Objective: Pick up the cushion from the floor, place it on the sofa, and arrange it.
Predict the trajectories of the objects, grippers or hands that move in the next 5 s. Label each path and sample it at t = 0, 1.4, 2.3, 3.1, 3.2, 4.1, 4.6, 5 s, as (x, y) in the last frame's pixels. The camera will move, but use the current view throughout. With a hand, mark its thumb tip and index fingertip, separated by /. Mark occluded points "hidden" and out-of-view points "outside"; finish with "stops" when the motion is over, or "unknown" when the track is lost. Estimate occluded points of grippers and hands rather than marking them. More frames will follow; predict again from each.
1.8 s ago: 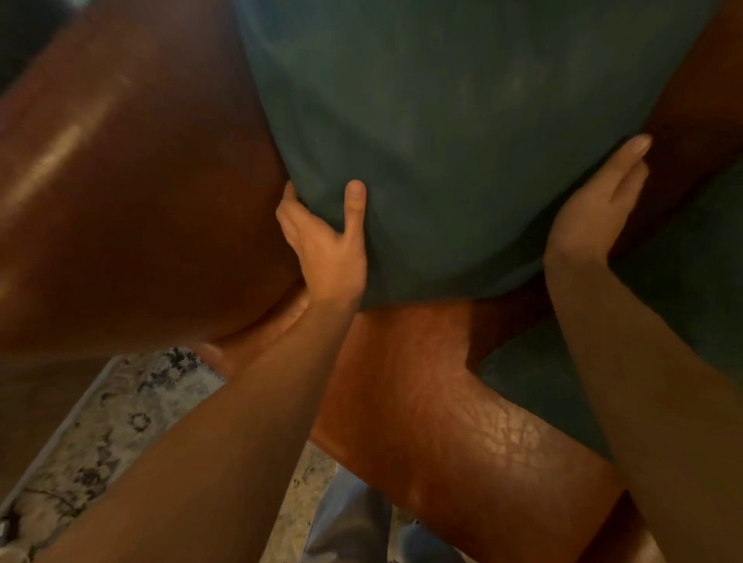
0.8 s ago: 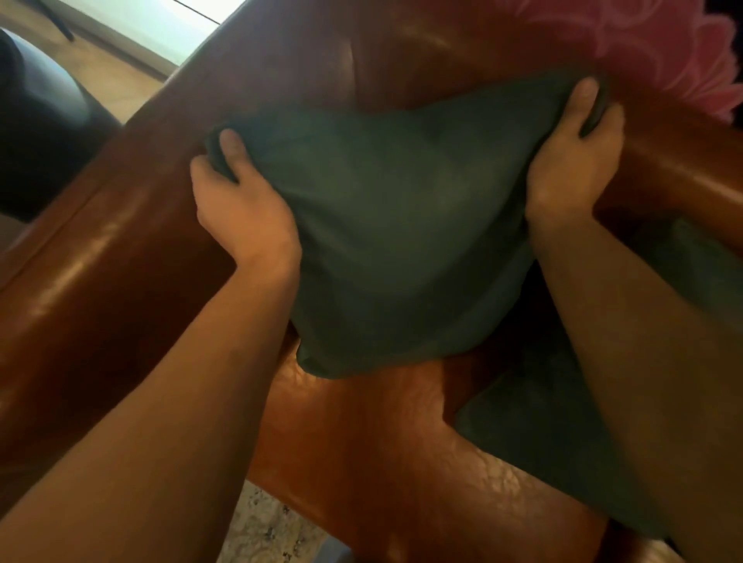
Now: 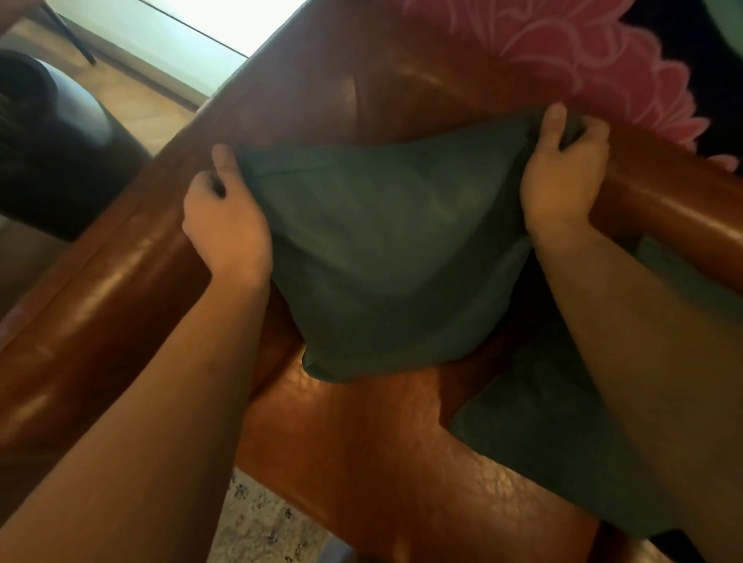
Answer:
dark green cushion: (389, 250) (429, 249) (377, 276) (378, 300) (373, 297) (363, 273) stops
dark green cushion: (586, 406) (586, 406) (586, 406) (586, 406) (586, 406) (586, 406) (653, 405) (657, 403)
left hand: (219, 151)/(247, 195) (232, 309)/(209, 315) outside/(57, 343) (199, 317)/(184, 334) (206, 316)/(162, 311) (607, 311)/(595, 304) (669, 257)/(604, 244) (659, 261)/(617, 245)
right hand: (564, 105)/(569, 117) (634, 38)/(587, 107) (666, 147)/(624, 149) (535, 218)/(515, 222) (535, 224)/(519, 222) outside outside outside

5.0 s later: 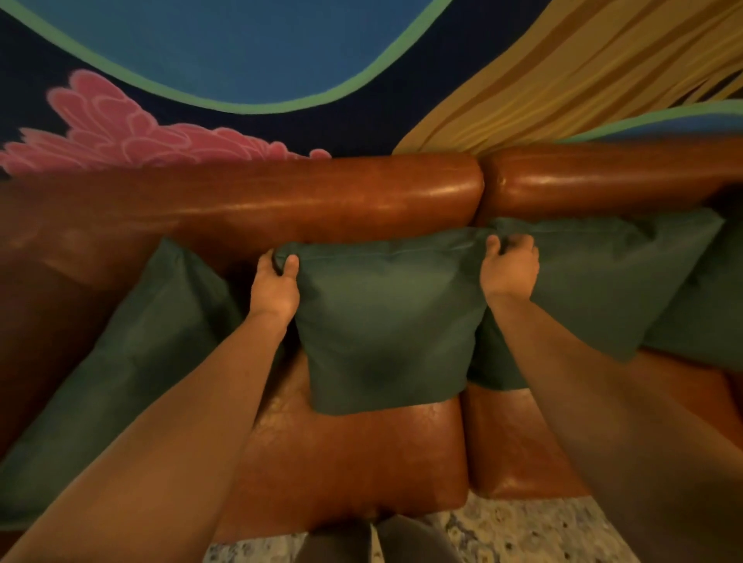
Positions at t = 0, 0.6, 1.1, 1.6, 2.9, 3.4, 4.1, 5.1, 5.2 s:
dark green cushion: (389, 319) (383, 338) (375, 363) (363, 359) (364, 330) (365, 320) stops
dark green cushion: (592, 290) (592, 290) (592, 290) (592, 290) (592, 290) (592, 290) (592, 290) (604, 299) (598, 297)
left hand: (292, 256)/(280, 252) (271, 312)/(249, 301) (418, 322)/(389, 273) (338, 325)/(327, 328) (214, 324)/(227, 328) (230, 311)/(218, 317) (399, 298)/(381, 312) (541, 230)/(509, 230) (529, 229)/(493, 229)
right hand: (495, 237)/(508, 242) (508, 266)/(508, 263) (480, 288)/(474, 276) (533, 319)/(523, 324) (498, 257)/(494, 261) (501, 274)/(508, 271) (585, 318)/(577, 322) (724, 223)/(725, 229) (719, 216)/(714, 228)

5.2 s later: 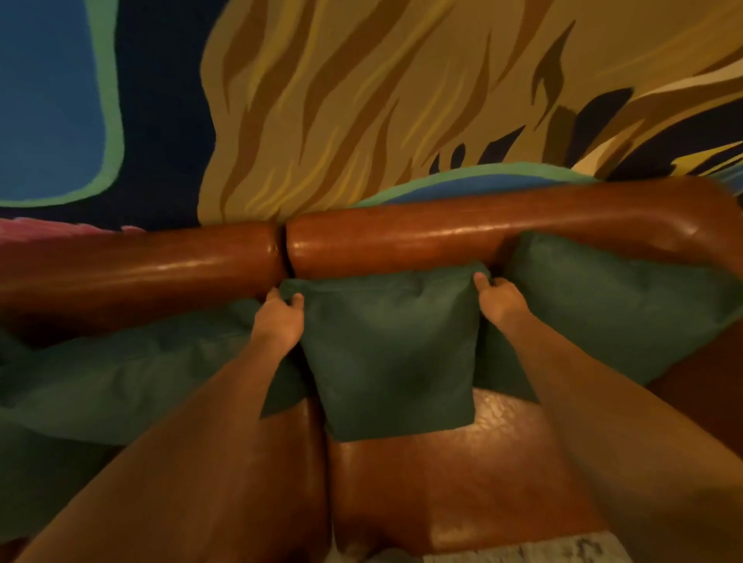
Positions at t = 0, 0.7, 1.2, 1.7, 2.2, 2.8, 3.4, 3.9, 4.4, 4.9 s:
dark green cushion: (392, 351) (398, 356) (422, 375) (455, 400) (416, 383) (383, 374) (374, 358) (385, 358) stops
left hand: (296, 293)/(277, 291) (297, 301)/(296, 313) (328, 324)/(320, 327) (405, 334)/(392, 332) (306, 394)/(291, 397) (243, 360)/(225, 368) (254, 346)/(249, 360) (269, 364)/(261, 366) (440, 354)/(433, 366) (559, 289)/(556, 297)
right hand: (480, 272)/(497, 280) (509, 299)/(507, 327) (552, 344)/(577, 333) (399, 350)/(411, 313) (472, 328)/(461, 330) (522, 328)/(518, 330) (493, 320)/(495, 320) (494, 388)/(495, 388) (595, 389)/(588, 391) (720, 329)/(706, 331)

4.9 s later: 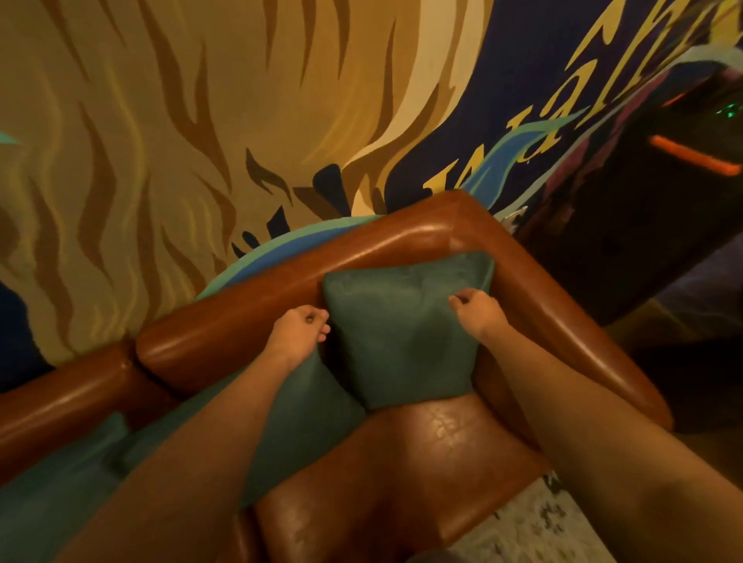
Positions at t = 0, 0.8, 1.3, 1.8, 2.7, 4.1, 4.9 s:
dark green cushion: (406, 331) (412, 323) (423, 332) (430, 327) (445, 338) (408, 357) (418, 355)
left hand: (323, 314)/(329, 319) (340, 280)/(327, 298) (342, 302)/(330, 307) (460, 324)/(427, 261) (392, 300)/(392, 305) (337, 309)/(330, 319) (332, 304)/(322, 314)
right hand: (451, 298)/(454, 301) (489, 271)/(490, 279) (517, 287)/(512, 295) (475, 276)/(474, 281) (572, 356)/(566, 359) (494, 355)/(493, 362) (521, 328)/(516, 340)

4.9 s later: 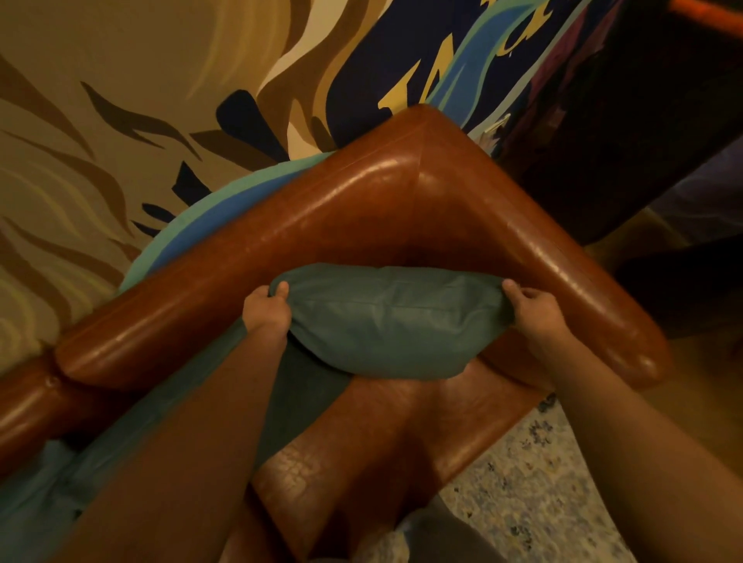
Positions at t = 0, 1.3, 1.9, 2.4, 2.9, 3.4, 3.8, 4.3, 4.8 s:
dark green cushion: (221, 412) (221, 412) (221, 412) (221, 412) (202, 425) (214, 401) (234, 384) (230, 392) (231, 383)
dark green cushion: (392, 319) (425, 321) (420, 309) stops
left hand: (281, 280)/(273, 290) (326, 255)/(319, 269) (235, 307)/(239, 315) (82, 440)/(96, 434) (72, 489)/(87, 503) (78, 463)/(94, 477) (104, 442)/(112, 459) (74, 468)/(95, 467) outside
right hand: (507, 281)/(502, 293) (557, 306)/(551, 324) (407, 293)/(414, 299) (249, 333)/(274, 304) (257, 320)/(280, 309) (272, 301)/(290, 286) (292, 298)/(304, 293) (292, 306)/(308, 300) (105, 489)/(136, 476)

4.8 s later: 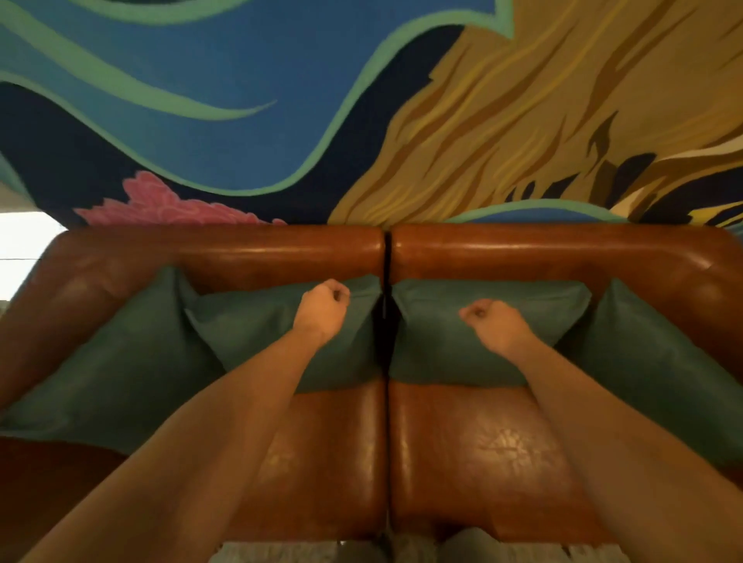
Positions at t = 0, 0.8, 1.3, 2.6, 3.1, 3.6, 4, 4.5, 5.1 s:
dark green cushion: (122, 371) (122, 371) (122, 371) (122, 371) (122, 371) (122, 371) (159, 368) stops
dark green cushion: (284, 331) (284, 331) (296, 329) (328, 335) (334, 349) stops
left hand: (342, 293)/(347, 297) (202, 315)/(205, 319) (197, 303)/(185, 307) (205, 290)/(205, 297) (128, 307)/(136, 313) (30, 365)/(38, 366) (7, 414)/outside outside outside
right hand: (462, 314)/(466, 323) (374, 291)/(379, 299) (367, 281)/(382, 285) (385, 280)/(394, 285) (257, 265)/(260, 268) (156, 274)/(167, 271) (153, 276)/(176, 268) (171, 264)/(184, 271) (185, 271)/(189, 279)

